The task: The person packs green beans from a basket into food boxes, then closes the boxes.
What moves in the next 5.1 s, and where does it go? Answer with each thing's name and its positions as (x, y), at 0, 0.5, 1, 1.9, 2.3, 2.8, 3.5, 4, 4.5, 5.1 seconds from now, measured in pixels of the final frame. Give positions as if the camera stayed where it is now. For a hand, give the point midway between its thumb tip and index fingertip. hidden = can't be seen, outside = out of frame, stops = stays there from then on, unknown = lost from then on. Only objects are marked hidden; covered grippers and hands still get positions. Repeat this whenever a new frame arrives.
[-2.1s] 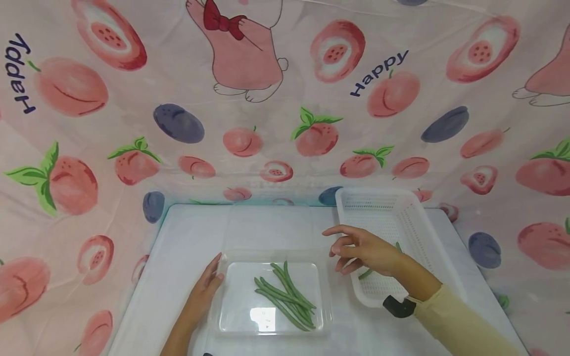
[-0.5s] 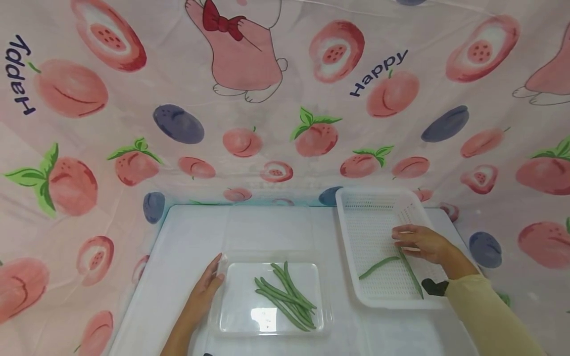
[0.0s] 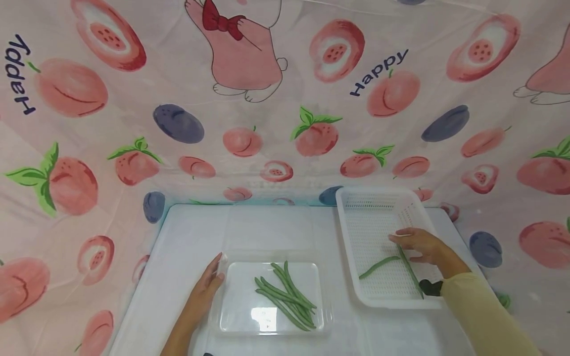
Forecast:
green bean: (411, 271) (411, 271) (405, 272) (400, 268) (402, 263) (391, 254) (373, 248) (354, 256) (335, 267) (318, 273)
right hand: (395, 235) (392, 237) (390, 239) (390, 246) (390, 240) (385, 231) (368, 223) (347, 228) (324, 237) (305, 244)

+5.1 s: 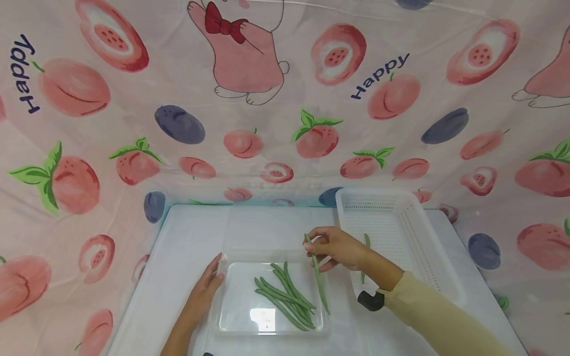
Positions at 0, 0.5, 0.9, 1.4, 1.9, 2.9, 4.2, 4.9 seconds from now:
green bean: (318, 274) (312, 277) (310, 278) (284, 287) stops
right hand: (305, 245) (299, 249) (297, 251) (301, 248) (323, 234) (374, 222) (367, 243) (368, 247)

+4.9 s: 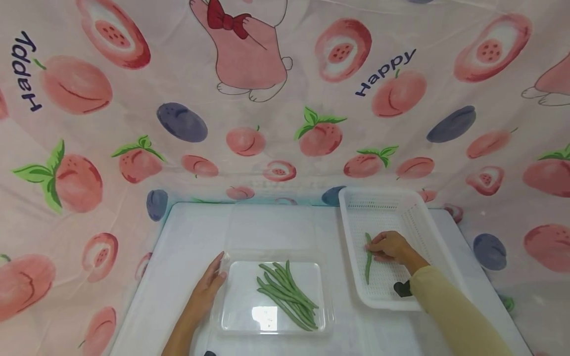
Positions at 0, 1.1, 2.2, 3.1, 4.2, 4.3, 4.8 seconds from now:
green bean: (369, 258) (372, 255) (366, 240) (323, 262) (306, 270) (301, 273) (266, 305)
right hand: (371, 247) (372, 242) (361, 222) (315, 241) (300, 246) stops

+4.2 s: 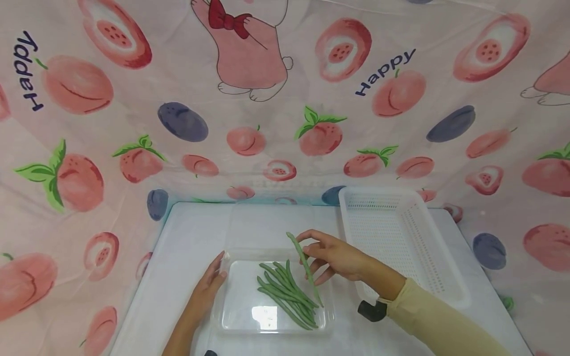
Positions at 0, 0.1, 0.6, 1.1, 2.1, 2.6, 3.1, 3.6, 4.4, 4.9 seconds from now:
green bean: (306, 269) (301, 273) (265, 304) stops
translucent plastic box lid: (274, 227) (274, 227) (274, 227) (274, 227) (274, 227) (274, 227) (274, 227) (273, 228) (274, 223) (273, 216)
left hand: (228, 261) (228, 261) (228, 261) (227, 261) (226, 209) (236, 198) (238, 208) (240, 218) (239, 216) (236, 206)
right hand: (300, 246) (300, 246) (302, 246) (306, 243) (313, 203) (307, 202) (309, 208) (309, 217) (312, 210) (314, 201)

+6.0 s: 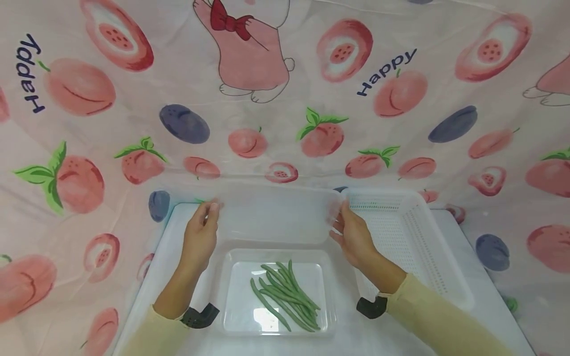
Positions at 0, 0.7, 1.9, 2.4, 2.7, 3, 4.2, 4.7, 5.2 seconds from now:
translucent plastic box lid: (277, 213) (276, 223) (279, 253) (278, 264) (278, 275) (277, 283) (277, 289) stops
left hand: (221, 203) (216, 224) (227, 238) (225, 244) (225, 252) (225, 260) (229, 269) (230, 271) (248, 286)
right hand: (341, 202) (342, 207) (334, 236) (333, 249) (334, 260) (332, 267) (327, 275) (326, 279) (311, 281)

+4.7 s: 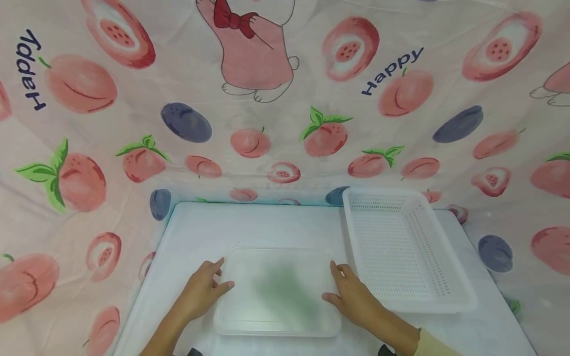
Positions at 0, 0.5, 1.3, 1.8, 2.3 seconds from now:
left hand: (231, 270) (250, 286) (268, 292) unknown
right hand: (328, 279) (313, 282) (303, 283) unknown

